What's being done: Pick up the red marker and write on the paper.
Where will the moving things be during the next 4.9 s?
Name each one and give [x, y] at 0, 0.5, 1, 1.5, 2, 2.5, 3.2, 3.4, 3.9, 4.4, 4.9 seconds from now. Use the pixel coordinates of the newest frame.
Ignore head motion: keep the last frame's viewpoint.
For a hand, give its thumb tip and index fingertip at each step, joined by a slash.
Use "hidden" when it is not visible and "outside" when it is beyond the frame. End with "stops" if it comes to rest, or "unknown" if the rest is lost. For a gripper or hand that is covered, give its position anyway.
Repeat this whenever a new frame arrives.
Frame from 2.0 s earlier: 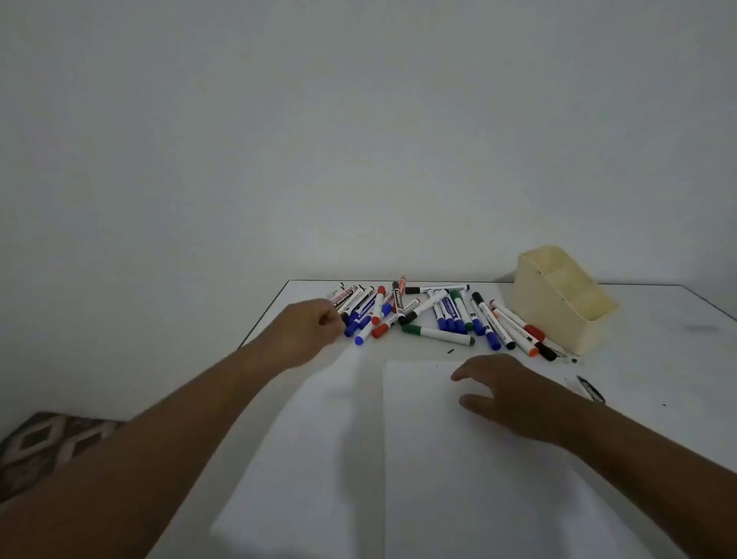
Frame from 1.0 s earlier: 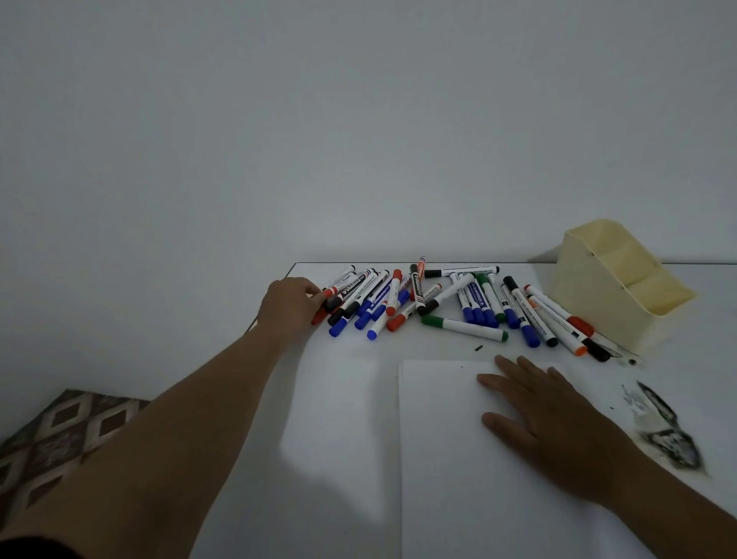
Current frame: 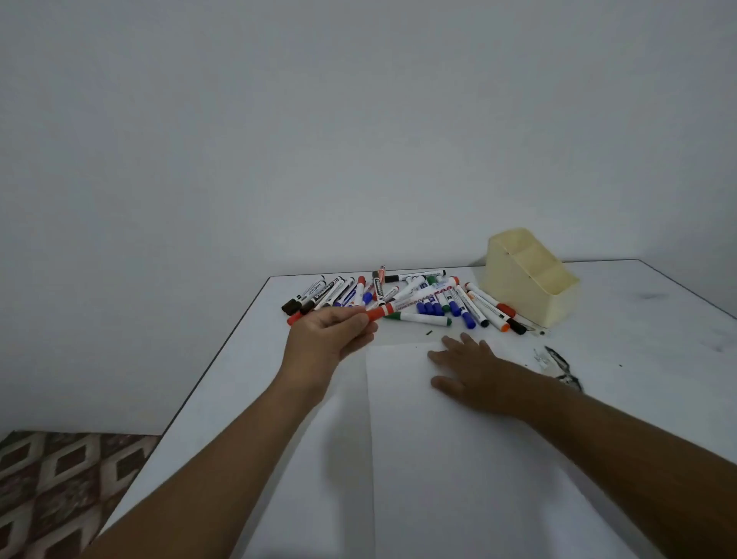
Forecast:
red whiteboard marker: [412, 297] [462, 307] [459, 312] [443, 321] [425, 333] [412, 338] [424, 296] [435, 290] [410, 308] stops
red marker cap: [375, 312] [405, 328] [418, 330] [396, 324] [395, 336] [382, 341] [413, 278] [464, 267] [432, 280] [429, 277] [424, 282]
left hand: [363, 320]/[364, 315] [423, 323]/[431, 322] [437, 329]/[434, 309] [395, 330]/[407, 307] [393, 338]/[404, 324] [382, 341]/[393, 331] [382, 374]/[368, 336] [382, 394]/[369, 354] [380, 395]/[371, 353] stops
right hand: [433, 380]/[429, 349] [450, 307]/[442, 308] [453, 309]/[440, 309] [443, 330]/[460, 323] [442, 345]/[446, 325] [423, 350]/[434, 337] [414, 313]/[429, 314] [410, 299]/[418, 299] [381, 329]/[395, 320] [376, 326]/[389, 317] [374, 332]/[389, 323]

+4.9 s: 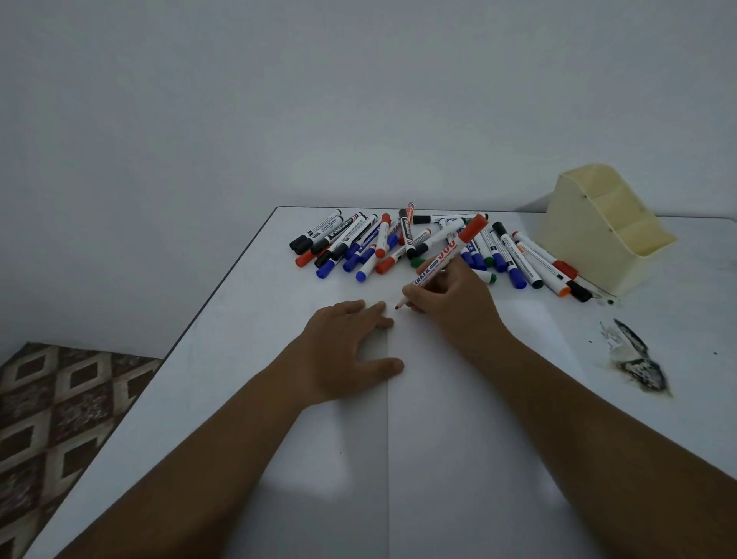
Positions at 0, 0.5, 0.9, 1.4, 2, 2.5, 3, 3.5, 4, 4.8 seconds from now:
red whiteboard marker: [442, 260] [443, 260] [445, 260] [445, 259] [449, 259] [452, 258] [451, 257] [479, 241] [438, 306] [436, 325]
red marker cap: [473, 227] [474, 228] [476, 226] [472, 226] [475, 225] [478, 223] [475, 222] [499, 194] [397, 304] hidden
left hand: [400, 360]/[391, 313] [398, 361]/[392, 317] [398, 361]/[392, 317] [399, 374]/[391, 310] [400, 376]/[392, 309] [400, 377]/[392, 309] [399, 376]/[392, 309] [400, 375]/[391, 309] [401, 346]/[387, 279] [407, 329]/[406, 309]
right hand: [402, 285]/[421, 275] [402, 286]/[419, 275] [407, 286]/[424, 270] [406, 288]/[422, 273] [412, 288]/[428, 272] [418, 283]/[433, 271] [416, 285]/[432, 272] [451, 265]/[453, 266] [468, 317]/[475, 299] [454, 328]/[454, 310]

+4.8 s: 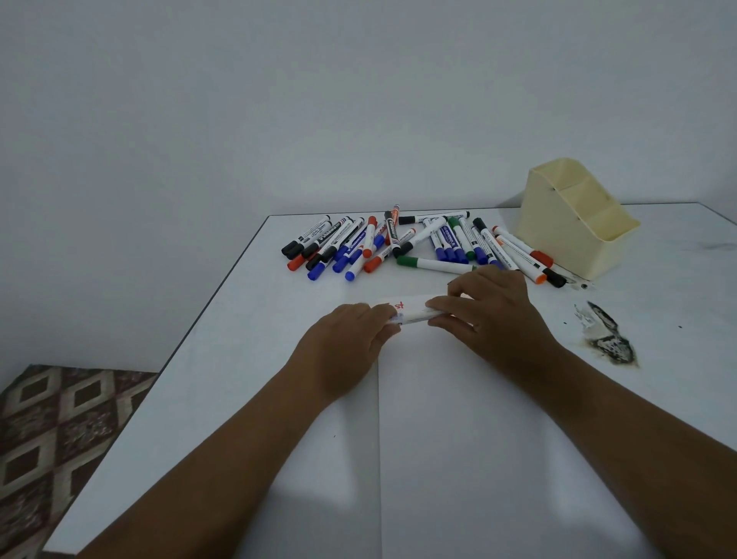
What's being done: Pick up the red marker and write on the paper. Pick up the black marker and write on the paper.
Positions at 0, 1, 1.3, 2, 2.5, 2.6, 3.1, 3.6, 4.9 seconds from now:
red whiteboard marker: [419, 316] [455, 276] [441, 276] [412, 294] [491, 195] [521, 163] [576, 132] [554, 168] [554, 168]
red marker cap: hidden [358, 299] [363, 303] [360, 312] [455, 235] [488, 210] [552, 172] hidden hidden
left hand: [393, 321]/[392, 303] [356, 307]/[362, 291] [368, 308]/[364, 298] [368, 311]/[364, 310] [403, 335]/[373, 282] [402, 335]/[372, 282] [402, 336]/[377, 288] [401, 336]/[378, 289] [275, 237]/[282, 248]
right hand: [435, 316]/[437, 301] [434, 282]/[433, 268] [419, 284]/[425, 268] [390, 304]/[396, 290] [481, 203]/[512, 151] [512, 171]/[539, 113] [574, 130]/[589, 104] [552, 170]/[557, 145] [421, 341]/[421, 288]

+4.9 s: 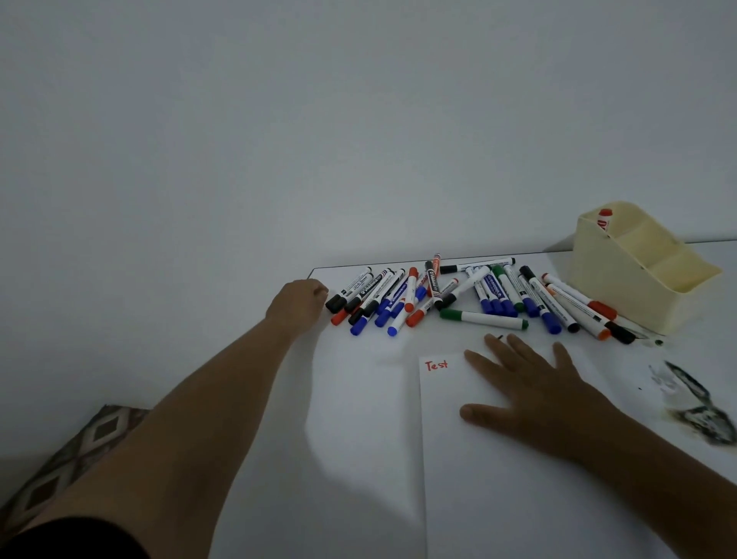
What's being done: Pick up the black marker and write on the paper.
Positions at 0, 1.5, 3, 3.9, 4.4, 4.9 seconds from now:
black whiteboard marker: [348, 289] [482, 339] [483, 310] [461, 357] [459, 364] [461, 369]
black marker cap: [333, 302] [444, 357] [410, 350] [438, 361] [435, 366] [440, 368]
left hand: [319, 293]/[325, 302] [439, 360]/[437, 358] [426, 347]/[414, 323] [439, 366]/[440, 342] [440, 371]/[437, 333] [446, 376]/[447, 338]
right hand: [470, 410]/[467, 346] [461, 391]/[490, 333] [485, 293]/[480, 294] [486, 365]/[476, 350] [475, 365]/[462, 355] [487, 375]/[466, 366]

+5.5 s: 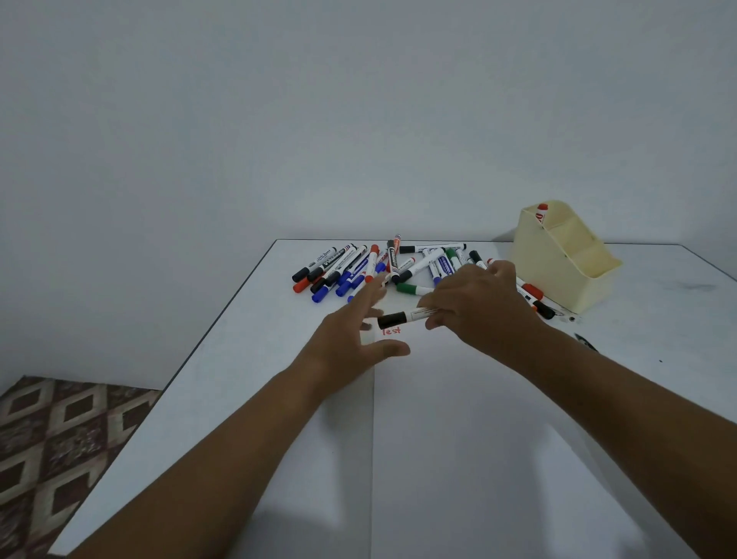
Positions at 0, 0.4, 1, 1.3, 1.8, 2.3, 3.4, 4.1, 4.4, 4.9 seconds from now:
black whiteboard marker: [419, 313] [426, 273] [421, 289] [419, 293] [426, 292] [428, 289] [435, 285] [396, 332] [386, 340] [411, 283]
black marker cap: [391, 319] [458, 237] [451, 260] [445, 261] [454, 262] [452, 261] [459, 254] [365, 336] [355, 333] [338, 328]
left hand: [412, 343]/[385, 272] [383, 380]/[377, 325] [382, 379]/[375, 326] [383, 380]/[376, 327] [382, 380]/[375, 327] [382, 380]/[375, 327] [382, 381]/[375, 326] [368, 348]/[361, 298] [367, 344]/[371, 333] [343, 333]/[340, 284]
right hand: [427, 320]/[426, 310] [412, 276]/[416, 272] [391, 314]/[415, 297] [393, 317]/[411, 296] [398, 314]/[418, 296] [403, 314]/[420, 296] [407, 308]/[425, 289] [433, 340]/[426, 325] [417, 351]/[409, 330] [407, 304]/[414, 280]

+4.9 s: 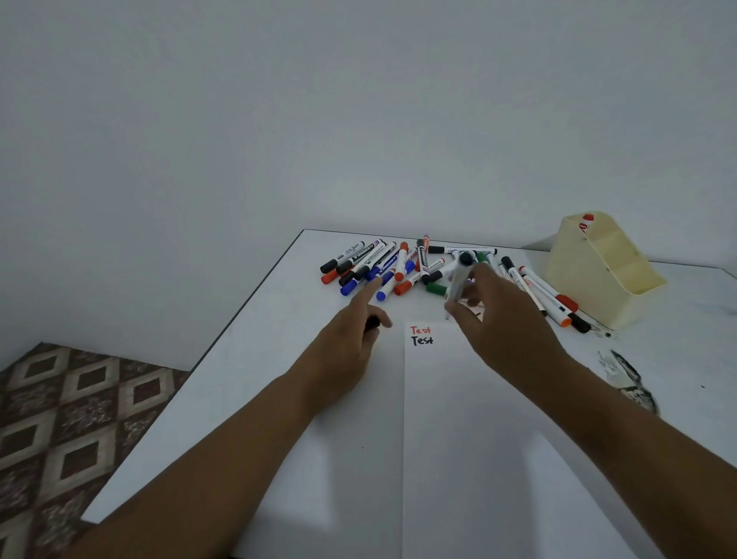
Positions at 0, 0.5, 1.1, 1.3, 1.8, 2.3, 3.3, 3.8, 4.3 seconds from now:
black whiteboard marker: [457, 284] [423, 303] [420, 324] [425, 328] [548, 222] [623, 195] [596, 223] stops
black marker cap: [372, 323] [374, 328] [372, 325] [378, 333] [505, 251] [599, 226] hidden hidden hidden
left hand: [376, 329]/[377, 279] [382, 330]/[383, 289] [374, 327]/[381, 325] [386, 333]/[388, 334] [417, 369]/[406, 315] [417, 367]/[408, 316] [419, 366]/[410, 318] [320, 254]/[321, 255] [321, 261]/[318, 268]
right hand: [446, 304]/[454, 281] [419, 305]/[417, 297] [408, 329]/[411, 320] [412, 333]/[417, 325] [550, 218]/[578, 182] [641, 183]/[642, 156] [435, 355]/[442, 300] [431, 367]/[437, 317] [432, 366]/[436, 316]

